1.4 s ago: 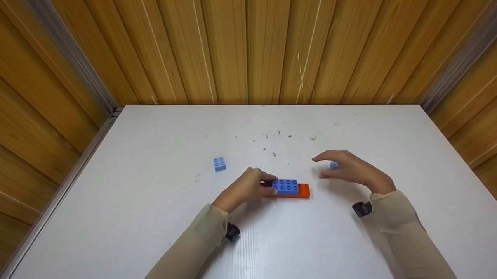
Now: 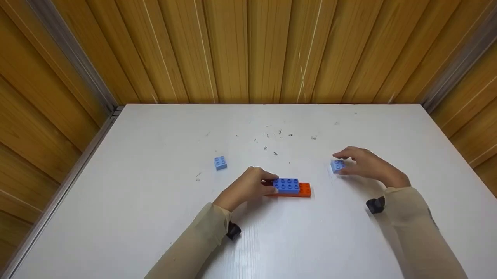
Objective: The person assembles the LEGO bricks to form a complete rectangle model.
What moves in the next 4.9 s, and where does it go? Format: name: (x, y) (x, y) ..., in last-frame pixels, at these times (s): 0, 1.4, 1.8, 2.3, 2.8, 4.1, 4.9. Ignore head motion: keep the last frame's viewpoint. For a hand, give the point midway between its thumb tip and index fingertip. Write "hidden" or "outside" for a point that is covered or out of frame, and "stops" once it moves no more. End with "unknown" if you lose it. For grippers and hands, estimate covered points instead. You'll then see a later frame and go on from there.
small light blue square brick: (337, 166) (337, 166) (337, 166) (338, 166) (336, 166) (325, 167) (316, 173)
right hand: (341, 166) (342, 169) (342, 169) (342, 170) (341, 169) (329, 171) (319, 177)

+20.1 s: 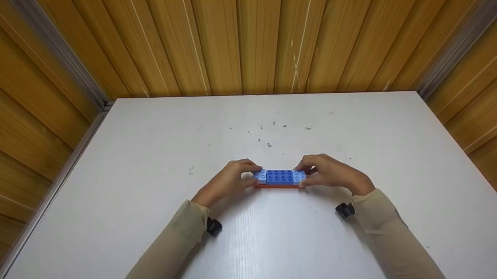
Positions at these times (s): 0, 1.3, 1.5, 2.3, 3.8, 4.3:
small light blue square brick: (299, 177) (297, 177) (297, 176) (297, 177) (296, 176) (294, 168)
left hand: (264, 178) (263, 178) (263, 178) (263, 179) (262, 177) (261, 168)
right hand: (302, 183) (300, 182) (300, 182) (300, 182) (298, 181) (296, 172)

